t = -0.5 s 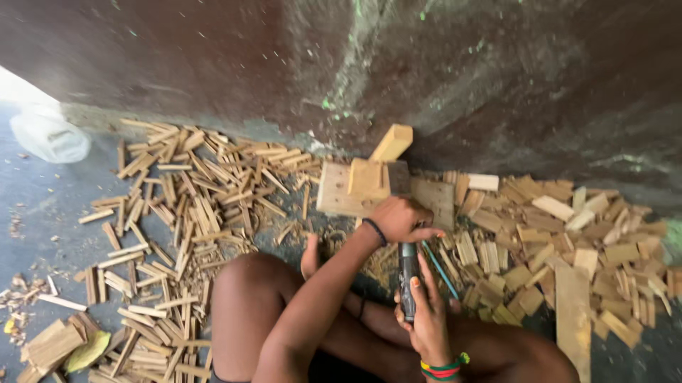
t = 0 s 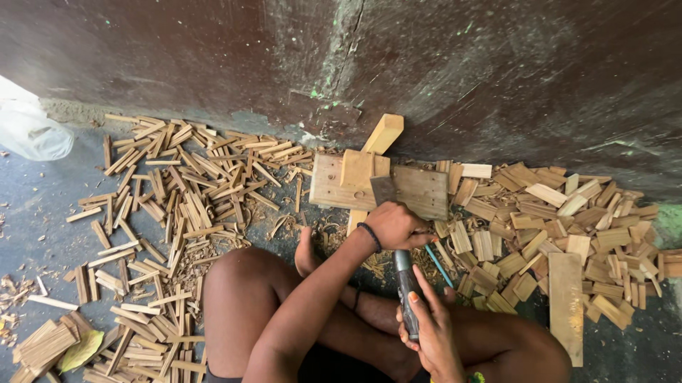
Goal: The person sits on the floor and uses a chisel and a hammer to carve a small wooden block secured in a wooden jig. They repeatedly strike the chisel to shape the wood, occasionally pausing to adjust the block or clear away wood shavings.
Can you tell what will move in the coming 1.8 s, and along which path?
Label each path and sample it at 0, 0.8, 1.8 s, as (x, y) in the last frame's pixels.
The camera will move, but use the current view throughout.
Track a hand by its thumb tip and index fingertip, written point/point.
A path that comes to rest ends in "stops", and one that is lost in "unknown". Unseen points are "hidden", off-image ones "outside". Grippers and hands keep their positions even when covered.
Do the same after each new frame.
chisel with blue blade and dark handle: (401, 256) (419, 267) (438, 267)
left hand: (431, 242)/(416, 235) (406, 202)/(392, 196) (388, 185)/(371, 161)
right hand: (411, 297)/(415, 269) (422, 311)/(432, 285) (435, 303)/(447, 285)

